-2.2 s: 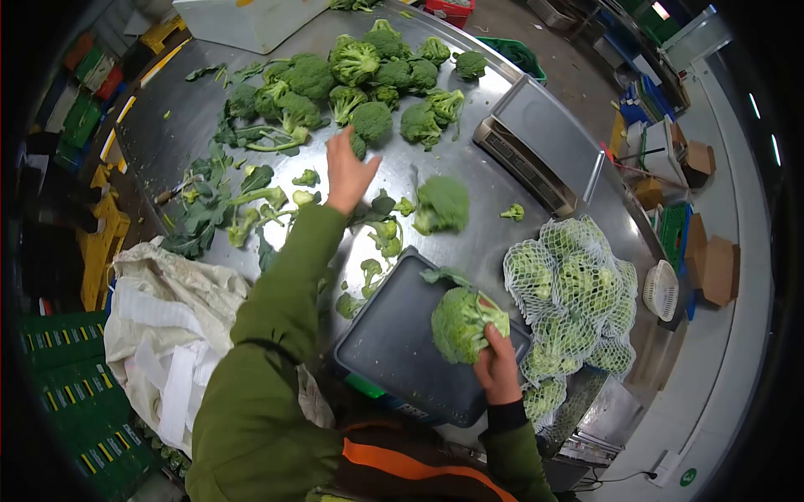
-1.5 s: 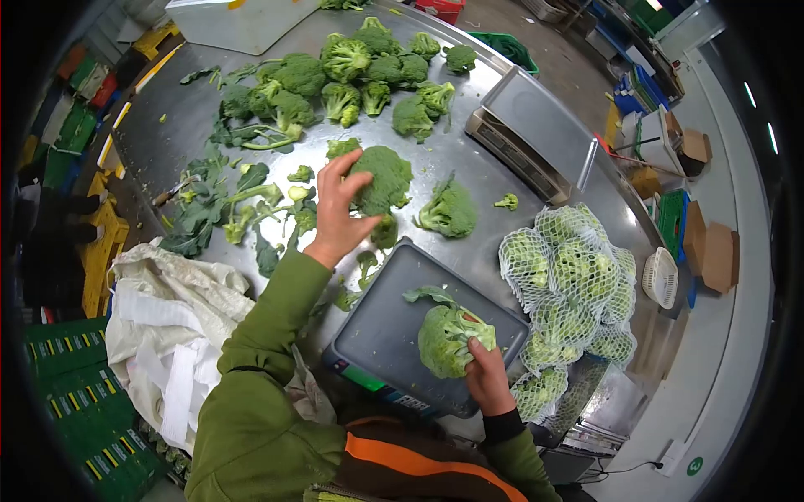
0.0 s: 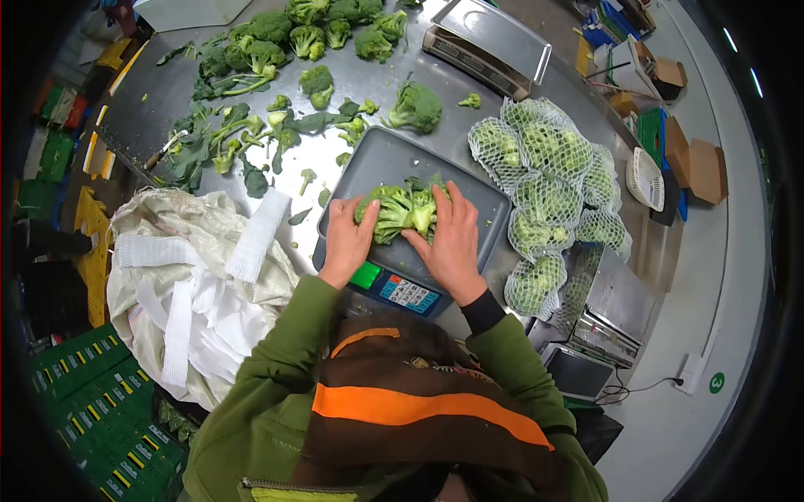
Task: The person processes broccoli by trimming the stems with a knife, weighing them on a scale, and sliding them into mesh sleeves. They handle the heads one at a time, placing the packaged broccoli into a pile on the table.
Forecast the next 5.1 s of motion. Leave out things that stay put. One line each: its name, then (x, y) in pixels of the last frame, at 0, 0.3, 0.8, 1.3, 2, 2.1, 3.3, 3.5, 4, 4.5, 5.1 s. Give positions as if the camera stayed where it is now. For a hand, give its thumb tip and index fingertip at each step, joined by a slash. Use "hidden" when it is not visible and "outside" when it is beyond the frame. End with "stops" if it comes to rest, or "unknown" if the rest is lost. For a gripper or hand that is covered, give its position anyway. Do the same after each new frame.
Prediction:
leafy broccoli head: (423, 210) (421, 213) (440, 220) (440, 220) (440, 220) (440, 220) (440, 220) (440, 220) (440, 220) (437, 258) (442, 256)
round broccoli head: (383, 211) (389, 218) (389, 218) (389, 218) (389, 218) (389, 218) (389, 218) (389, 218) (389, 218) (392, 266) (408, 257)
white foam mesh sleeve: (259, 233) (259, 233) (242, 205) (367, 177) (420, 238) (425, 235) (512, 217) (494, 237) (409, 197) (417, 242) (415, 243)
left hand: (377, 206)/(359, 196) (359, 212)/(340, 199) (249, 251)/(233, 239) (381, 245)/(377, 214) (408, 315)/(423, 261) (400, 312)/(417, 262) (502, 269)/(523, 251) (519, 322)/(528, 272) (379, 213)/(374, 204) (391, 212)/(401, 219) (392, 270)/(378, 222)
right hand: (413, 233)/(440, 189) (412, 244)/(440, 188) (446, 241)/(476, 200) (393, 304)/(401, 273) (437, 307)/(430, 304) (439, 311)/(432, 309) (472, 266)/(479, 244) (496, 287)/(503, 260) (453, 215)/(457, 224) (449, 224)/(445, 226) (448, 284)/(462, 231)

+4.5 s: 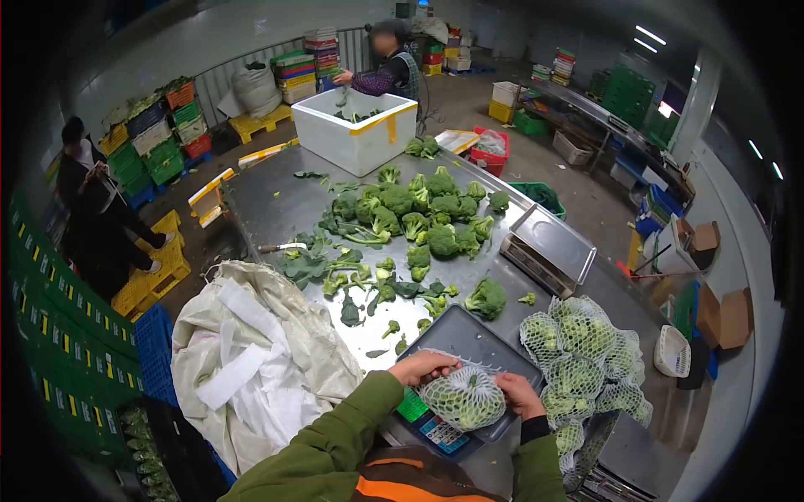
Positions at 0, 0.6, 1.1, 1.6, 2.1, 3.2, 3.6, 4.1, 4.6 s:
leafy broccoli head: (479, 400) (482, 401) (551, 417) (601, 414) stops
round broccoli head: (446, 394) (465, 388) (568, 394) hidden hidden hidden hidden hidden hidden
white foam mesh sleeve: (462, 395) (462, 393) (538, 407) (603, 409) stops
small broccoli head: (466, 240) (466, 240) (466, 240) (466, 240) (466, 240) (447, 256) (438, 287) (395, 323) (400, 331)
curved knife: hidden hidden hidden hidden hidden (488, 469) (494, 478) (539, 490) (515, 487)
left hand: (455, 361)/(459, 368) (443, 402)/(442, 368) (557, 390)/(544, 374) (579, 378)/(579, 364) (473, 270)/(466, 255) (433, 241)/(449, 243) (415, 274)/(435, 275) (382, 325)/(396, 321) (387, 329)/(398, 323)
right hand: (492, 381)/(489, 384) (482, 418)/(501, 385) (577, 419)/(570, 417) (591, 431)/(582, 428) (552, 413)/(549, 411) (496, 475)/(508, 466) (499, 476)/(506, 473) (518, 500)/(526, 496) outside/(515, 499)

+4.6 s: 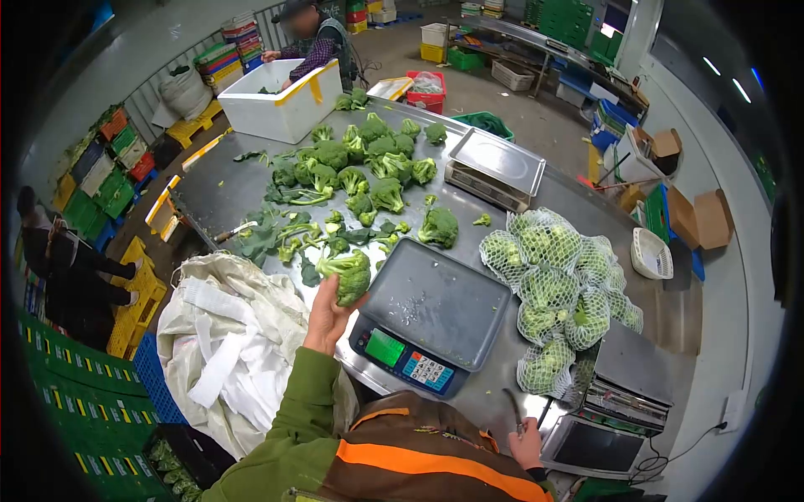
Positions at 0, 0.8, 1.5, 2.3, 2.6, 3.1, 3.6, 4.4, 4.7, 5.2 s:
small broccoli head: (347, 274) (302, 263) (286, 263) (424, 298) (440, 308) (438, 312) (435, 311) (430, 320) stops
large broccoli head: (391, 167) (391, 167) (391, 167) (391, 167) (391, 167) (394, 169) (390, 168) (333, 233) (323, 250) (351, 271)
curved knife: (516, 414) (367, 287) (377, 255) (460, 289) (461, 296) (457, 305) (453, 304) (463, 305) (463, 306) (437, 290)
left hand: (331, 273)/(343, 266) (315, 281)/(293, 261) (255, 257)/(295, 244) (431, 312)/(417, 288) (425, 276)/(425, 261) (388, 161)/(377, 164) (376, 166)/(380, 167) (322, 240)/(330, 239) (319, 258)/(325, 259) (345, 282)/(351, 281)
right hand: (511, 432)/(521, 427) (372, 294)/(368, 284) (383, 272)/(381, 263) (438, 308)/(448, 293) (444, 318)/(455, 306) (436, 326)/(449, 314) (430, 326)/(446, 315) (453, 325)/(457, 317) (451, 327)/(455, 320) (418, 311)/(424, 301)

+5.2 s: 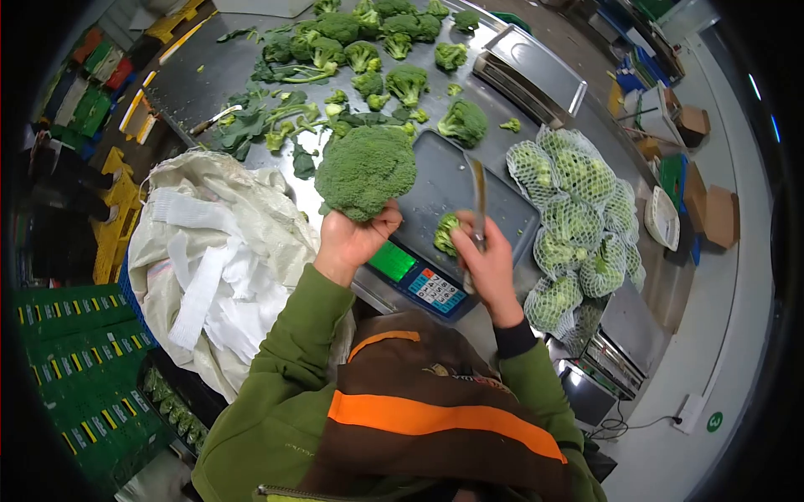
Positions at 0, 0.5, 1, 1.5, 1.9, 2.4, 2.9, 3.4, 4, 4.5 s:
large broccoli head: (366, 171) (417, 201) (413, 202) (414, 199) (414, 202) (425, 193) (418, 185) (417, 188) (417, 189) (424, 154)
curved knife: (479, 211) (460, 188) (449, 198) (451, 196) (449, 189) (459, 187) (453, 178) (454, 178) (454, 178) (469, 150)
left hand: (357, 185)/(366, 184) (391, 196)/(385, 185) (404, 200)/(389, 187) (405, 200)/(384, 184) (397, 195)/(394, 199) (411, 189)/(399, 186) (398, 172)/(400, 184) (401, 172)/(399, 190) (400, 178)/(399, 190) (407, 143)/(407, 152)
right hand: (453, 235)/(458, 220) (433, 205)/(445, 205) (423, 204)/(435, 209) (427, 200)/(443, 205) (426, 192)/(438, 196) (431, 193)/(438, 190) (430, 182)/(436, 185) (434, 184)/(444, 186) (434, 190)/(442, 189) (443, 154)/(452, 155)

